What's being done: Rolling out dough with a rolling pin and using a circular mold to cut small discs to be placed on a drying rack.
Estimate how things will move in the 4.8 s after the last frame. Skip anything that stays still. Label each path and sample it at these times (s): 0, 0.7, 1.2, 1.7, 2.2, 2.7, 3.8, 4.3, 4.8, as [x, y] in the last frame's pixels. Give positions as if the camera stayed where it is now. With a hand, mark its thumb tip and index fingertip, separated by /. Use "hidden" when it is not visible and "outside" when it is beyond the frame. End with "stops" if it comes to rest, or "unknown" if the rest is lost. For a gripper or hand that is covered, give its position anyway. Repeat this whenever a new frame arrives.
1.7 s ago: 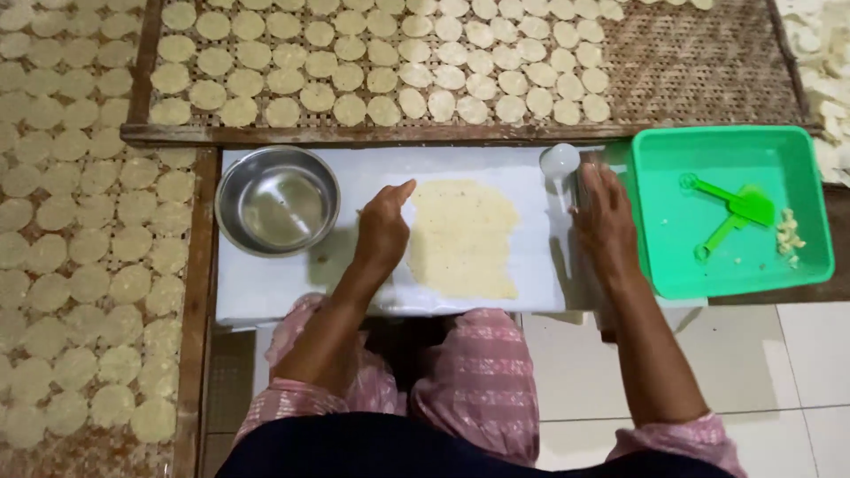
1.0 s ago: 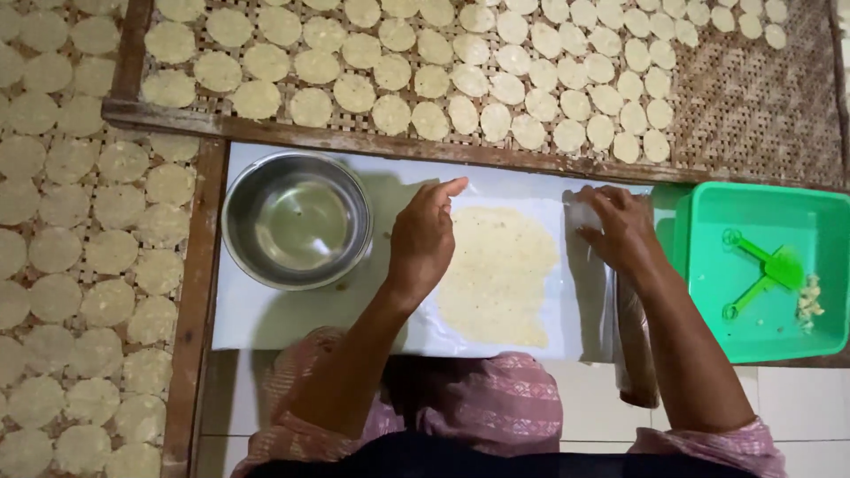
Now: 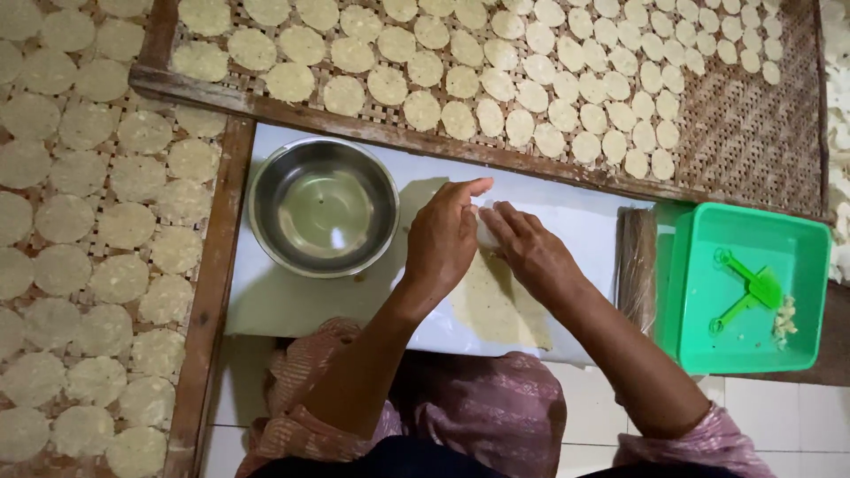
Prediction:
small translucent plastic cup mold: [489, 227] [492, 226] [494, 226] [493, 228] [493, 227] [550, 238] [528, 232] stops
right hand: [500, 251]/[486, 210] [500, 249]/[488, 208] [500, 251]/[489, 210] [504, 251]/[490, 211] [501, 253]/[484, 211] [547, 258]/[540, 216] [530, 252]/[525, 212] stops

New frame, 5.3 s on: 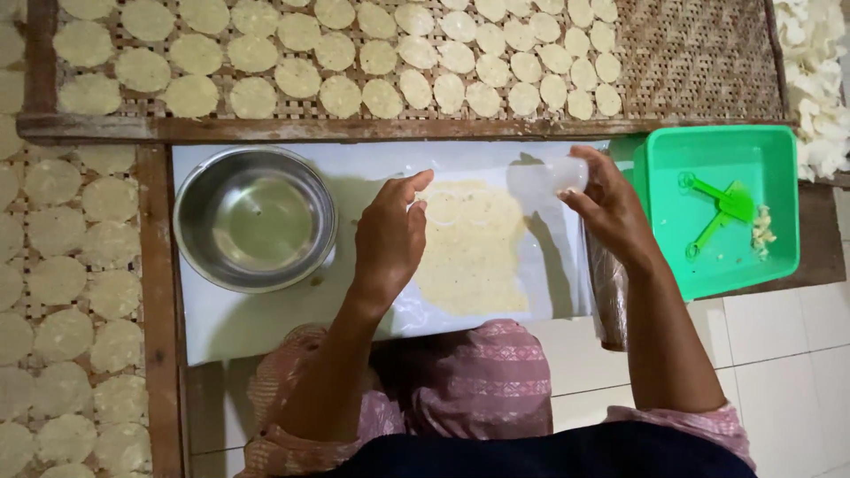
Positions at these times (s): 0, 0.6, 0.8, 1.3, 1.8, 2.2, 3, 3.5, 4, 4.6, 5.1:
small translucent plastic cup mold: [563, 175] [458, 241] [449, 242] [446, 241] [446, 242] [445, 242] [470, 226] [489, 240] [479, 239] stops
left hand: [415, 206]/[430, 172] [432, 209]/[441, 185] [435, 208]/[425, 206] [415, 199]/[415, 176] [415, 205]/[420, 179] [417, 208]/[424, 181] [414, 208]/[422, 179] [413, 207]/[420, 178] [414, 207]/[421, 178] stops
right hand: [571, 198]/[580, 153] [467, 263]/[454, 224] [459, 265]/[443, 225] [460, 261]/[442, 222] [461, 262]/[441, 223] [458, 263]/[438, 224] [476, 252]/[464, 202] [497, 263]/[481, 220] [491, 258]/[472, 219] stops

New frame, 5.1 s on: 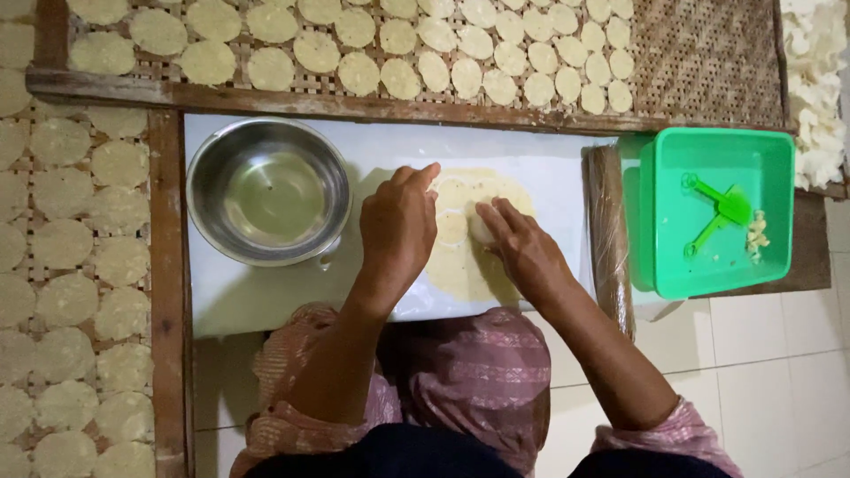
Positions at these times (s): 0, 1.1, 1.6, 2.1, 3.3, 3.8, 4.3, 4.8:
small translucent plastic cup mold: [485, 226] [480, 255] [456, 262] [456, 259] [561, 194] stops
left hand: [427, 196]/[434, 167] [424, 193]/[430, 162] [424, 194]/[430, 164] [424, 195]/[429, 166] [409, 198]/[431, 173] [436, 186]/[447, 173] [440, 185]/[451, 170] [445, 184]/[451, 174]
right hand: [492, 246]/[480, 206] [485, 278]/[470, 238] [464, 287]/[448, 243] [465, 286]/[448, 241] [571, 213]/[559, 172] [499, 182]/[480, 172] [474, 182]/[465, 179] [464, 188]/[466, 174]

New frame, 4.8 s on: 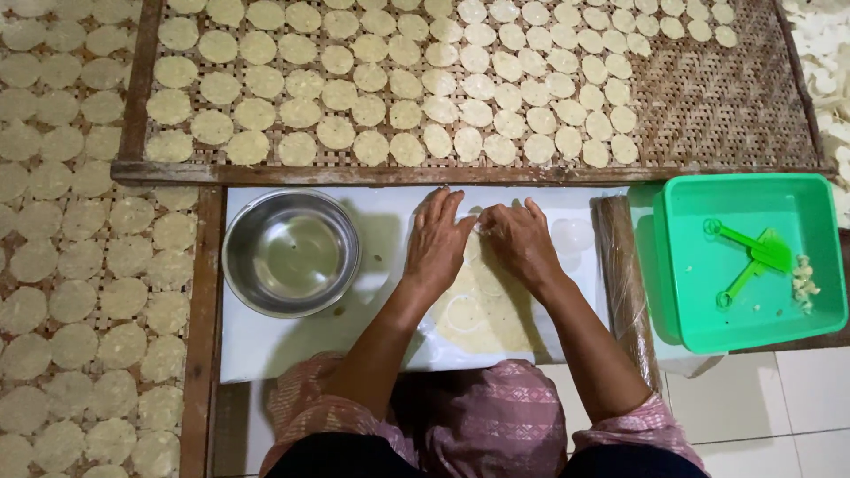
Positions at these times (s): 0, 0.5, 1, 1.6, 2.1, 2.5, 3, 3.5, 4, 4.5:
left hand: [465, 233]/[471, 223] [459, 227]/[465, 220] [457, 231]/[457, 225] [428, 228]/[418, 230] [436, 218]/[439, 211] [409, 225]/[410, 218] [422, 244]/[436, 215] [439, 234]/[425, 230] [417, 227]/[413, 213] [436, 238]/[421, 240]
right hand: [486, 236]/[486, 222] [483, 236]/[478, 229] [500, 223]/[497, 223] [541, 222]/[539, 222] [523, 233]/[502, 227] [557, 254]/[541, 256] [528, 250]/[514, 237] [528, 246]/[522, 222] [528, 277]/[520, 268] [521, 264]/[518, 237]

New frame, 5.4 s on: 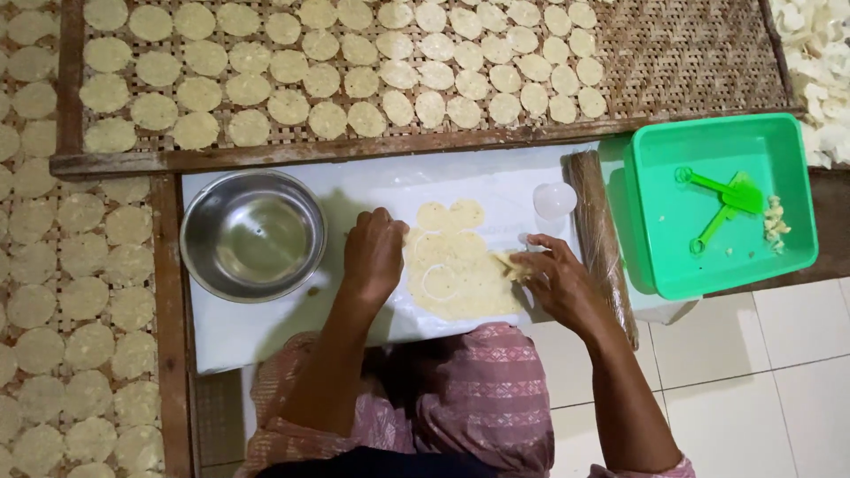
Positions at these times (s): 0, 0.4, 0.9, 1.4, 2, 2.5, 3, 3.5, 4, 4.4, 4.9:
pale yellow dough sheet: [465, 266] [466, 275] [466, 280] [465, 280] [496, 281] [513, 292] [513, 292] [513, 292] [474, 303] [472, 312] [465, 305]
left hand: [395, 243]/[401, 233] [401, 264]/[400, 259] [382, 272]/[379, 255] [389, 245]/[401, 197] [359, 218]/[366, 180] [421, 225]/[457, 216] [406, 215]/[430, 191] [358, 220]/[378, 216] [375, 262]/[386, 252] [391, 262]/[389, 241] [420, 325]/[395, 277]
right hand: [527, 282]/[513, 261] [523, 272]/[514, 252] [550, 280]/[538, 263] [453, 275]/[440, 252] [410, 326]/[397, 310] [446, 319]/[439, 295] [445, 317]/[440, 294] [465, 303]/[457, 286] [484, 301]/[480, 279] [498, 300]/[492, 278] [499, 296]/[494, 275]

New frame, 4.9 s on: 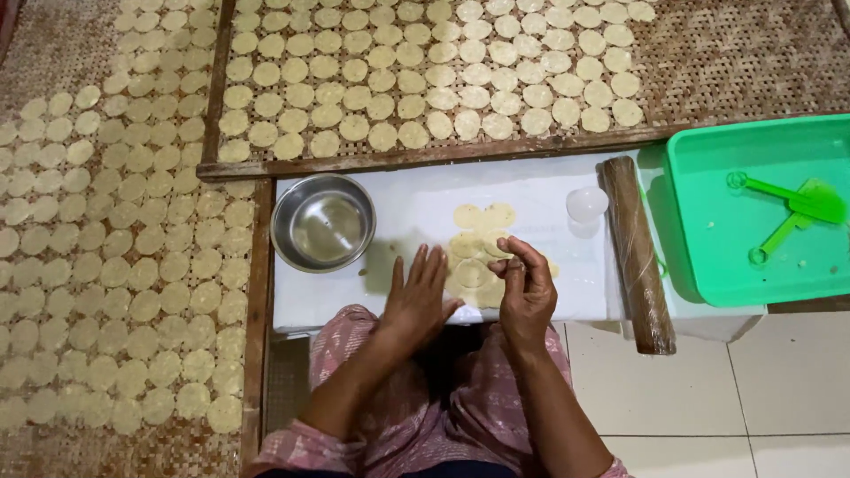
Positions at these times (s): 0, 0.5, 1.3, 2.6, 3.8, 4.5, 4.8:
left hand: [462, 301]/[443, 259] [441, 267]/[432, 231] [434, 294]/[427, 286] [420, 282]/[423, 269] [423, 277]/[426, 265] stops
right hand: [518, 258]/[512, 238] [514, 257]/[509, 237] [515, 261]/[516, 240] [512, 310]/[499, 293] [534, 278]/[532, 270] [532, 270]/[523, 261] [526, 261]/[536, 245]

